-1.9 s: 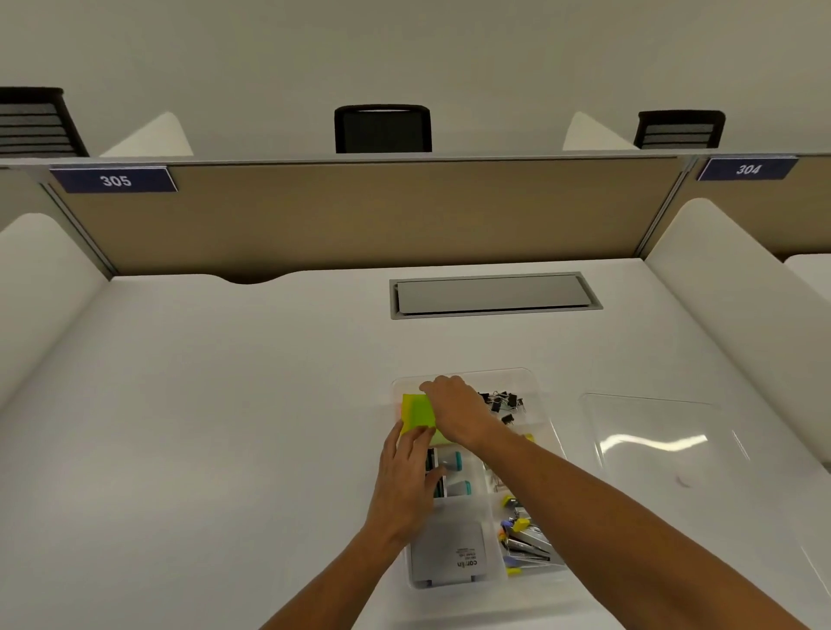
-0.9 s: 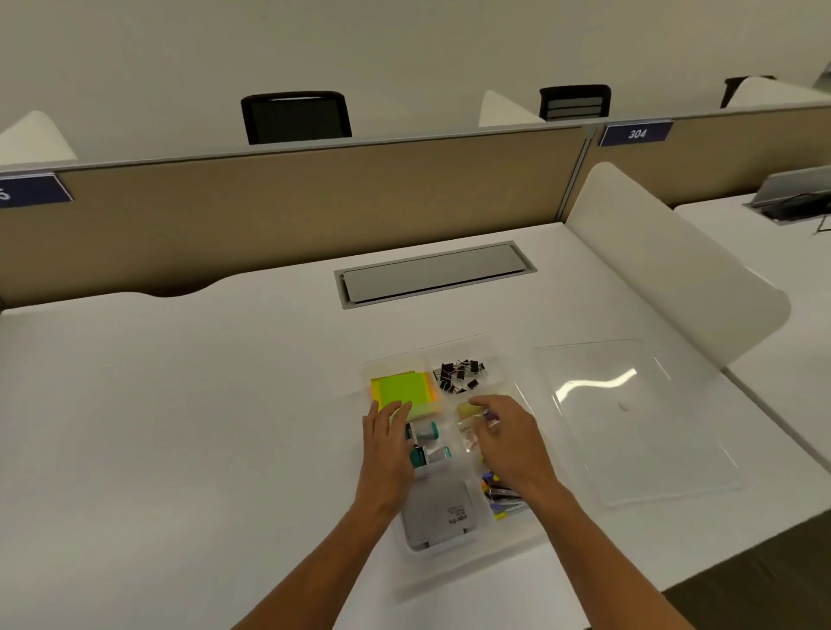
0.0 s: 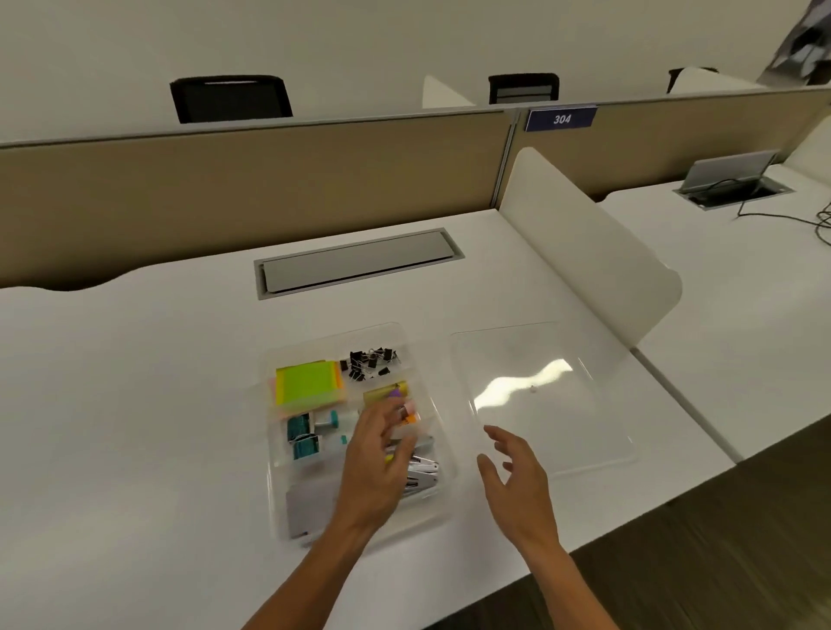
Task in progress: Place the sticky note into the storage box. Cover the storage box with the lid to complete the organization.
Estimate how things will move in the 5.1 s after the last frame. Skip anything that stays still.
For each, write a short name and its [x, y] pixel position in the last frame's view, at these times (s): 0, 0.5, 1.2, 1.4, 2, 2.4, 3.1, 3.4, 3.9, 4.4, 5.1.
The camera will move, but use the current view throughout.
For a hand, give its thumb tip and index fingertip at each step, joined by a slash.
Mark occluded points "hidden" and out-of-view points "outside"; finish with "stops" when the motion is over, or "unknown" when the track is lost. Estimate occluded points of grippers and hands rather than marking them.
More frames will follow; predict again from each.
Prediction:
clear plastic lid with orange dot: [534, 388] [534, 388] [534, 388] [538, 387] [541, 394] [555, 340] [565, 317] [548, 336] [480, 363] [396, 374] [354, 391]
left hand: [411, 432]/[404, 398] [548, 452]/[535, 410] [556, 449]/[510, 405] [558, 447]/[512, 405] [559, 432]/[513, 396] [649, 379]/[584, 339] [575, 351]/[558, 316] [530, 361]/[516, 342] [436, 391]/[394, 353] [363, 415]/[277, 357] [314, 413]/[246, 375]
right hand: [476, 457]/[482, 428] [596, 445]/[602, 415] [590, 431]/[621, 405] [591, 424]/[622, 402] [606, 417]/[613, 406] [622, 388]/[630, 387] [567, 493]/[576, 394] [617, 363]/[645, 303] [565, 370]/[589, 304] [470, 398]/[497, 312] [394, 399]/[431, 347]

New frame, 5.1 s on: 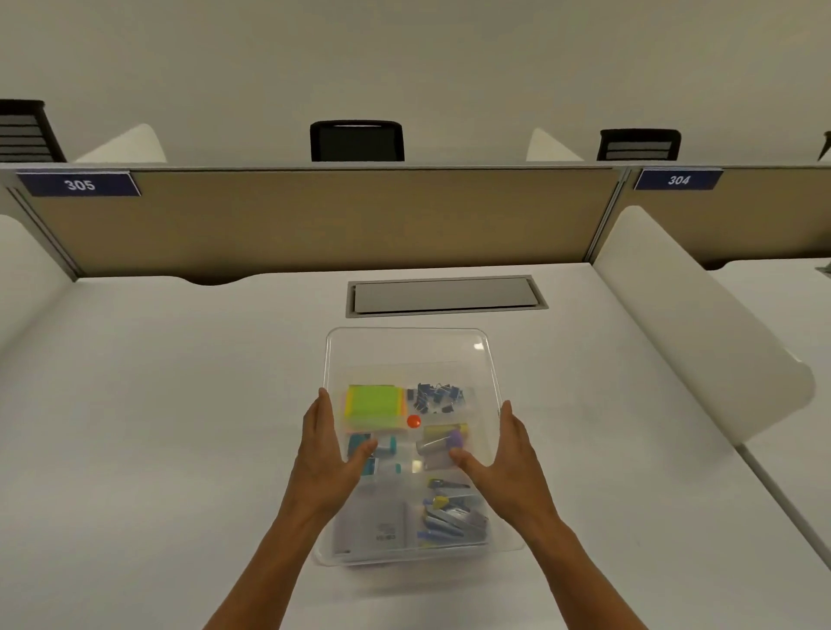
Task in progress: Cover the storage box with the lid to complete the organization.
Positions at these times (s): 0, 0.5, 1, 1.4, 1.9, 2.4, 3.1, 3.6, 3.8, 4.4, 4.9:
clear plastic lid with orange dot: [414, 422] [407, 434] stops
left hand: [374, 436]/[322, 387] [374, 446]/[336, 402] [376, 453]/[337, 413] [362, 462]/[325, 431] [354, 475]/[324, 452] [353, 472]/[324, 446] [355, 471]/[311, 437] [400, 407]/[363, 368] [402, 408]/[363, 368] [401, 406]/[360, 368] [394, 401]/[358, 367]
right hand: [451, 440]/[497, 396] [440, 458]/[477, 419] [439, 461]/[476, 425] [455, 458]/[492, 430] [463, 458]/[490, 430] [466, 460]/[494, 432] [462, 455]/[489, 430] [423, 409]/[456, 370] [420, 409]/[457, 367] [417, 407]/[457, 369] [422, 398]/[456, 363]

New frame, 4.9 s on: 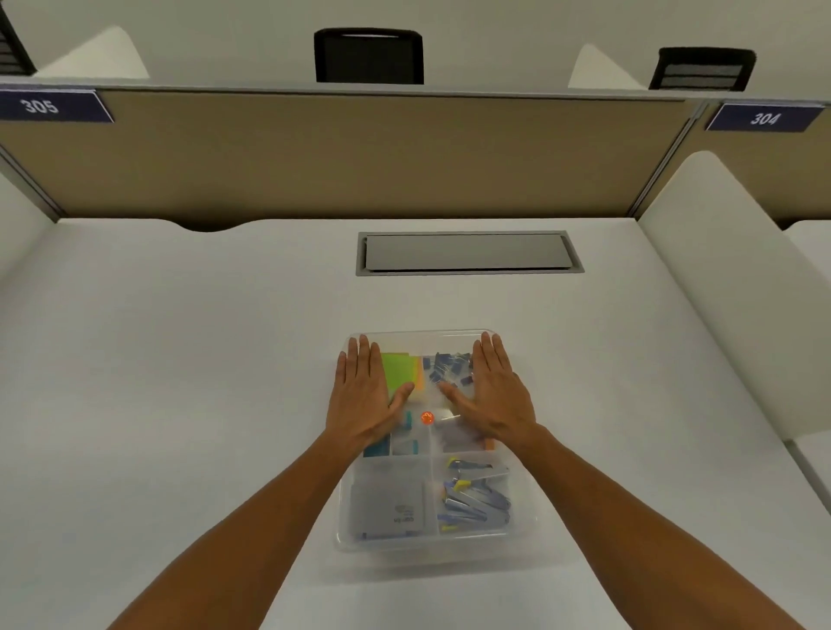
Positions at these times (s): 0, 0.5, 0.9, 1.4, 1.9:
left hand: [410, 381]/[370, 339] [392, 454]/[348, 408] [396, 450]/[348, 406] [392, 441]/[346, 396] [406, 463]/[360, 411]
right hand: [441, 380]/[480, 338] [474, 454]/[508, 408] [470, 446]/[506, 403] [462, 439]/[500, 397] [470, 450]/[499, 403]

